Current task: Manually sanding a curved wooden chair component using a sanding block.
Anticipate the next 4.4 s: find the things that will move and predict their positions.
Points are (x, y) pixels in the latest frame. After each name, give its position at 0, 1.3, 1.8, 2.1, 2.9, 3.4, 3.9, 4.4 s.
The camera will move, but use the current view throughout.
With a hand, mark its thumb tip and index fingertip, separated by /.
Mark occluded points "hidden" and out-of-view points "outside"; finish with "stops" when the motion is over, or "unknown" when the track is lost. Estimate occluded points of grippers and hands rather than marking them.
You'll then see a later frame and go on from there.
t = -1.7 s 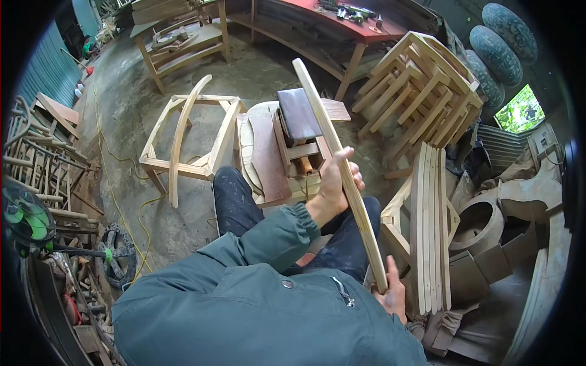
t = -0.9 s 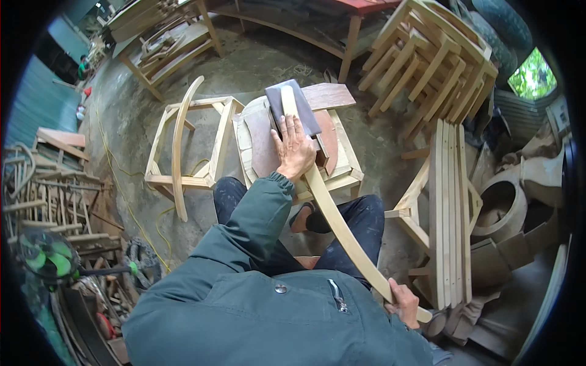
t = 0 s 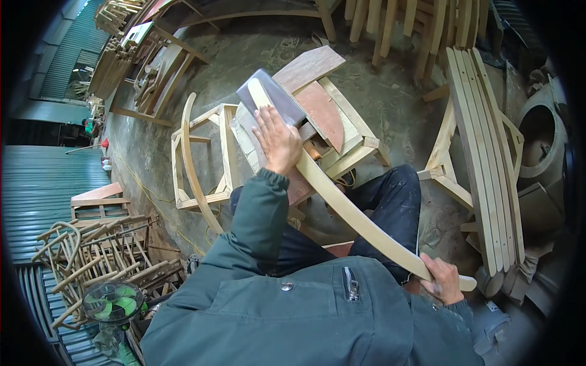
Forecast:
curved wooden chair slat: (341, 205) (334, 186) (303, 148) (295, 126) (300, 140) (274, 112) (253, 88) (245, 68)
left hand: (289, 127)/(268, 108) (275, 108)/(255, 92) (251, 69)/(238, 58) (260, 70)/(243, 59) (282, 101)/(262, 85) (255, 70)/(240, 59) (236, 53)/(222, 48) (241, 48)/(225, 41)
right hand: (423, 279)/(424, 256) (417, 259)/(413, 236) (371, 220)/(359, 194) (336, 182)/(326, 152) (384, 232)/(377, 211) (333, 178)/(316, 157) (296, 138)/(279, 120) (266, 99)/(255, 85)

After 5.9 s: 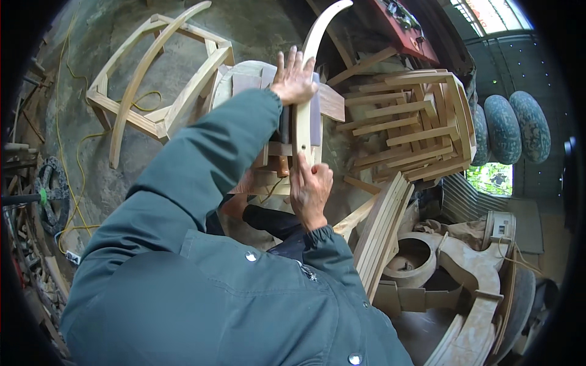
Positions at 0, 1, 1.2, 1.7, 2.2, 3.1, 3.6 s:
curved wooden chair slat: (304, 93) (299, 54) (307, 72) (303, 103) (296, 75) (301, 191) (298, 136)
left hand: (313, 84)/(310, 56) (264, 74)/(254, 49) (305, 78)/(299, 51) (309, 68)/(309, 46) (298, 34)/(296, 15) (309, 139)/(310, 107) (302, 41)/(302, 23)
right hand: (294, 173)/(300, 153) (299, 112)/(303, 93) (304, 148)/(307, 128) (317, 197)/(319, 178) (309, 150)/(321, 125) (320, 305)/(326, 289) (328, 240)/(337, 213)

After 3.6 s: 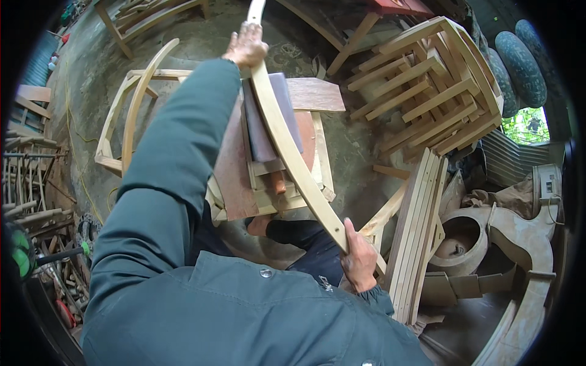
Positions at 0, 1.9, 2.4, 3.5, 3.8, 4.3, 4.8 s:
curved wooden chair slat: (285, 146) (345, 229) (335, 199) (310, 142) (291, 109) (296, 137) (470, 205)
left hand: (264, 43)/(258, 25) (315, 151)/(293, 115) (302, 106)/(279, 77) (260, 54)/(242, 37) (240, 35)/(226, 22) (277, 126)/(276, 102) (378, 199)/(382, 165)
right hand: (347, 250)/(349, 221) (344, 341)/(341, 340) (343, 318)/(341, 314) (332, 272)/(354, 248) (321, 237)/(342, 207) (333, 269)/(349, 240) (451, 289)/(478, 289)

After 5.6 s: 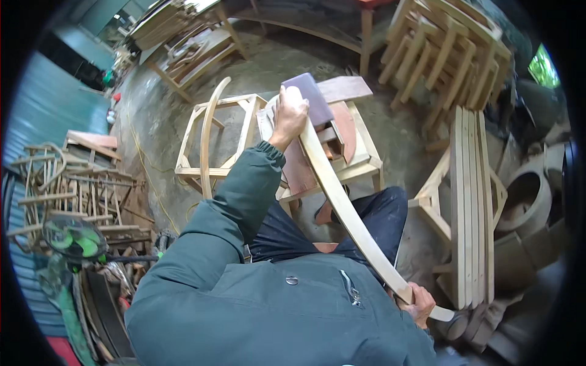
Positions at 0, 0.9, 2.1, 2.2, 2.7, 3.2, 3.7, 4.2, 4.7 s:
curved wooden chair slat: (341, 203) (345, 196) (317, 140) (317, 135) (326, 153) (326, 158) (316, 129) (307, 108) (300, 91)
left hand: (307, 100)/(282, 87) (304, 104)/(292, 88) (288, 61)/(280, 52) (290, 63)/(281, 53) (311, 108)/(296, 91) (310, 106)/(297, 89) (301, 73)/(292, 60) (295, 59)/(286, 46) (292, 54)/(288, 44)
right hand: (399, 291)/(411, 284) (393, 275)/(403, 253) (357, 204)/(355, 176) (352, 191)/(349, 163) (362, 215)/(361, 184) (387, 264)/(387, 239) (366, 217)/(361, 197) (344, 176)/(337, 155) (332, 154)/(323, 133)

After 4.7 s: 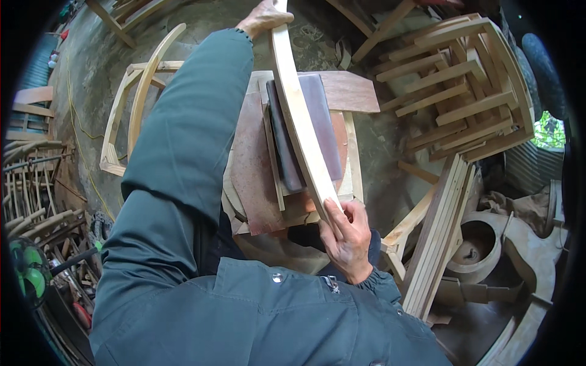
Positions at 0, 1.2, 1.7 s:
curved wooden chair slat: (293, 96) (306, 116) (298, 73)
left hand: (290, 18)/outside (312, 70)/(299, 37) (306, 32)/(292, 6)
right hand: (325, 223)/(324, 202) (322, 230)/(319, 214) (311, 173)/(306, 152)

